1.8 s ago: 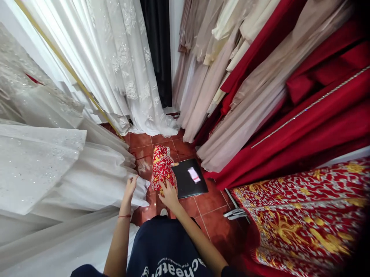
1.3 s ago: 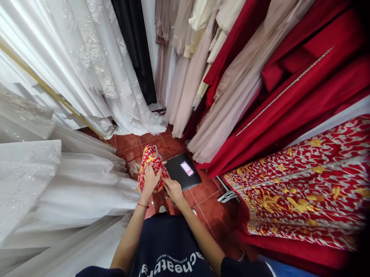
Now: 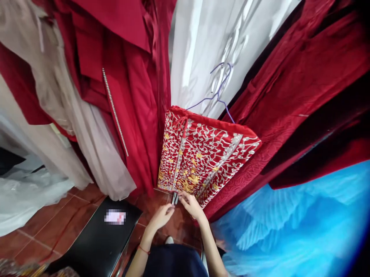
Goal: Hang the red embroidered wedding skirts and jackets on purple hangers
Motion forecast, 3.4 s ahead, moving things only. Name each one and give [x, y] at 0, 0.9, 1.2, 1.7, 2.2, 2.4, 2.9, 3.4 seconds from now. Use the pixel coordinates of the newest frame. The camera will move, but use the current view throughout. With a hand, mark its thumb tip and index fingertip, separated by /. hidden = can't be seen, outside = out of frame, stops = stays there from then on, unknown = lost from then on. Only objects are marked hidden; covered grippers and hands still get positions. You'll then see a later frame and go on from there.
red embroidered skirt: [199, 156] [206, 146] [205, 144] [200, 139] [202, 133] [202, 136] [198, 134] [199, 133]
left hand: [173, 209]/[175, 210] [171, 128]/[174, 124] [179, 126]/[181, 127] [149, 120]/[153, 124] [176, 131]/[179, 126] [177, 131]/[179, 129] [172, 123]/[169, 132] [153, 119]/[154, 120]
right hand: [179, 196]/[176, 198] [185, 136]/[186, 139] [188, 139]/[188, 146] [249, 157]/[238, 154] [187, 129]/[189, 119] [184, 131]/[185, 127] [197, 137]/[195, 141] unknown

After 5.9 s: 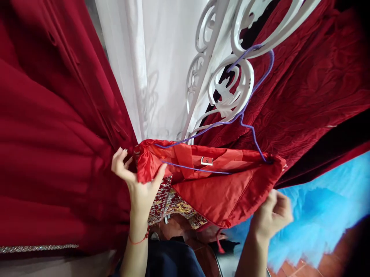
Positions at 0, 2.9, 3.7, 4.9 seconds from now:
red embroidered skirt: [202, 185] [263, 268] [243, 251] [267, 274]
left hand: [165, 166]/[130, 150] outside [194, 240]/[192, 232] [266, 275]/[253, 255]
right hand: [269, 188]/[266, 184] [299, 247]/[300, 220] [260, 207]/[267, 213] [283, 263]/[278, 261]

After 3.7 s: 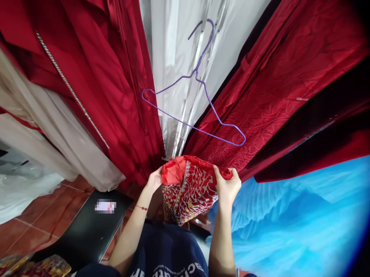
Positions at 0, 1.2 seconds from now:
red embroidered skirt: [190, 187] [184, 177]
left hand: [164, 171]/[166, 169] [186, 182]/[188, 178]
right hand: [216, 165]/[223, 174] [194, 172]/[195, 176]

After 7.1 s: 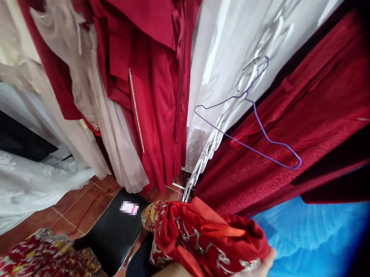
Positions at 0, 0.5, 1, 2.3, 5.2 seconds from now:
red embroidered skirt: hidden [193, 192] [187, 176] [192, 161] [266, 148]

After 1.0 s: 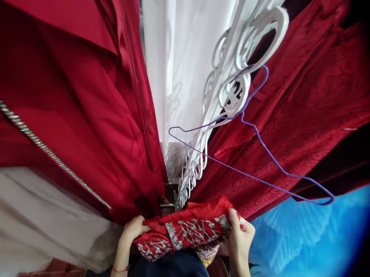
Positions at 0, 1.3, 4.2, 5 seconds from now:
red embroidered skirt: [185, 231] [183, 200] [273, 178] [252, 182]
left hand: [146, 221]/[146, 223] [164, 163]/[164, 162] [205, 144]/[199, 143] [196, 148]/[186, 145]
right hand: [224, 207]/[229, 226] [206, 207]/[206, 197] outside [282, 126]/[276, 146]

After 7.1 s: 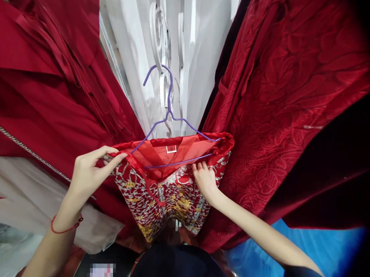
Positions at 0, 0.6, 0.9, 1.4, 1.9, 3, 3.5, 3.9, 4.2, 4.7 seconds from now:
red embroidered skirt: [171, 185] [172, 184] [176, 185] [175, 188] [174, 191] [173, 186] [177, 185] [179, 184] [181, 183] [184, 178]
left hand: [124, 158]/[119, 158] [125, 157]/[123, 155] [132, 161]/[126, 151] [150, 174]/[144, 157] [133, 163]/[135, 162] [145, 123]/[141, 142] [127, 130]/[140, 145] [83, 179]/[90, 175] [145, 199]/[150, 200] [149, 196]/[151, 196]
right hand: [198, 172]/[192, 167] [183, 173]/[175, 165] [176, 161]/[176, 144] [172, 157]/[168, 145] [170, 168]/[166, 171] [174, 174]/[170, 171] [145, 195]/[148, 198] [155, 184]/[152, 190] [154, 184]/[153, 186] [149, 191]/[150, 198]

